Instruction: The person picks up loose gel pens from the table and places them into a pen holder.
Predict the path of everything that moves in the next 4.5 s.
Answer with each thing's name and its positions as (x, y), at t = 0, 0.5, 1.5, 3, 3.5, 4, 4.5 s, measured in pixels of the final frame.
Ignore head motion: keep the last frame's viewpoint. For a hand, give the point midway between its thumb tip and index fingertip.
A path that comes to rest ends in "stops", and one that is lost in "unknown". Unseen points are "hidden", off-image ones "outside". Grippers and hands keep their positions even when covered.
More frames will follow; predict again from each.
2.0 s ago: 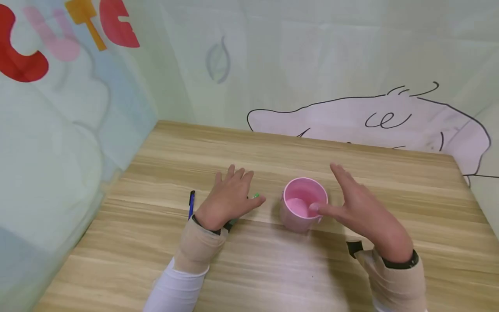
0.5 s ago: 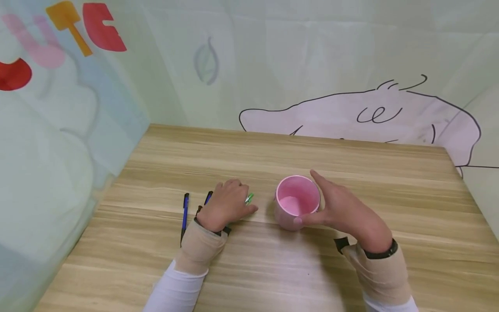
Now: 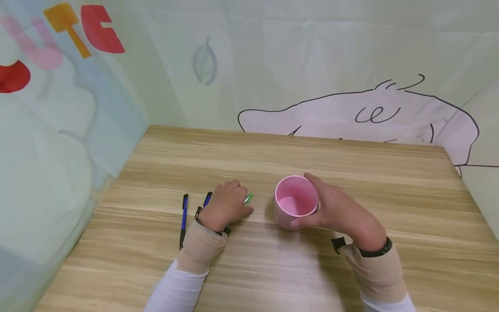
green gel pen: (246, 201) (248, 203) (245, 207) (247, 194) (250, 190) (253, 186) (254, 186)
left hand: (238, 207) (235, 204) (244, 197) (246, 179) (248, 177) (249, 174) (249, 172)

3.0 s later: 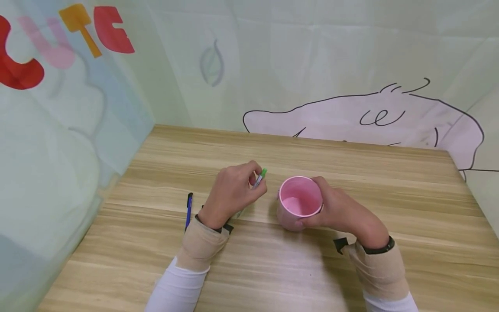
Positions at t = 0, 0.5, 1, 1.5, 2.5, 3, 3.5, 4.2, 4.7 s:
green gel pen: (252, 192) (255, 188) (258, 185) (260, 185) (261, 178) (262, 178) (262, 175) (268, 176) (271, 178)
left hand: (251, 179) (253, 176) (255, 174) (254, 171) (252, 164) (251, 163) (247, 159) (254, 161) (259, 165)

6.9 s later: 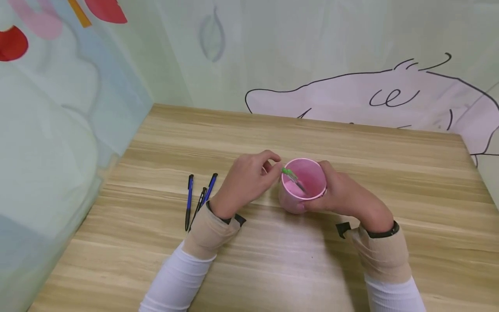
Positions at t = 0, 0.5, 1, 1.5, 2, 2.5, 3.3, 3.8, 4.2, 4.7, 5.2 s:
left hand: (271, 164) (264, 164) (261, 167) (255, 168) (250, 173) (245, 178) (235, 185) (236, 183) (236, 184) (241, 179) (245, 175)

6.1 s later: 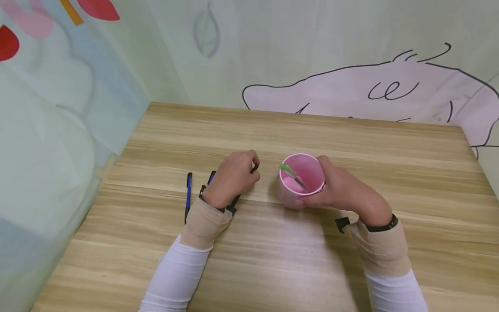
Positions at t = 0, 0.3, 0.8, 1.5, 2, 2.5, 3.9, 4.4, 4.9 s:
black gel pen: (244, 185) (245, 184) (247, 181) (249, 176) (251, 172) (253, 168) (259, 164) stops
left hand: (247, 167) (248, 164) (249, 158) (247, 150) (247, 146) (247, 144) (249, 140) (247, 137) (245, 135)

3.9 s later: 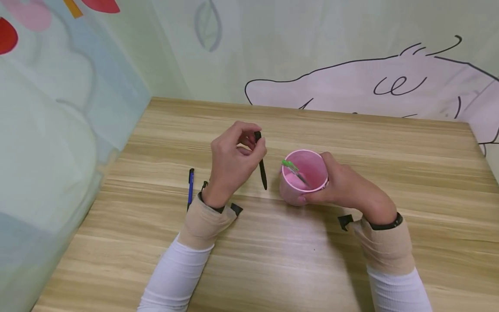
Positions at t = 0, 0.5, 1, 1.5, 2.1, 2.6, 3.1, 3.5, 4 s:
black gel pen: (261, 161) (262, 160) (263, 159) (263, 157) (263, 155) (263, 153) stops
left hand: (252, 136) (250, 134) (247, 132) (245, 129) (241, 128) (240, 127) (239, 127) (242, 127) (245, 129)

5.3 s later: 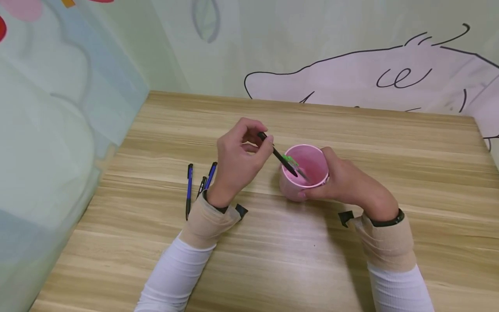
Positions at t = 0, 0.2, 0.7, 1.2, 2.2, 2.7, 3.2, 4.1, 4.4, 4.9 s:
black gel pen: (278, 155) (280, 156) (284, 160) (288, 164) (296, 170) stops
left hand: (259, 136) (261, 138) (265, 143) (269, 146) (269, 150) (269, 150) (266, 150) (263, 150) (259, 149) (255, 149)

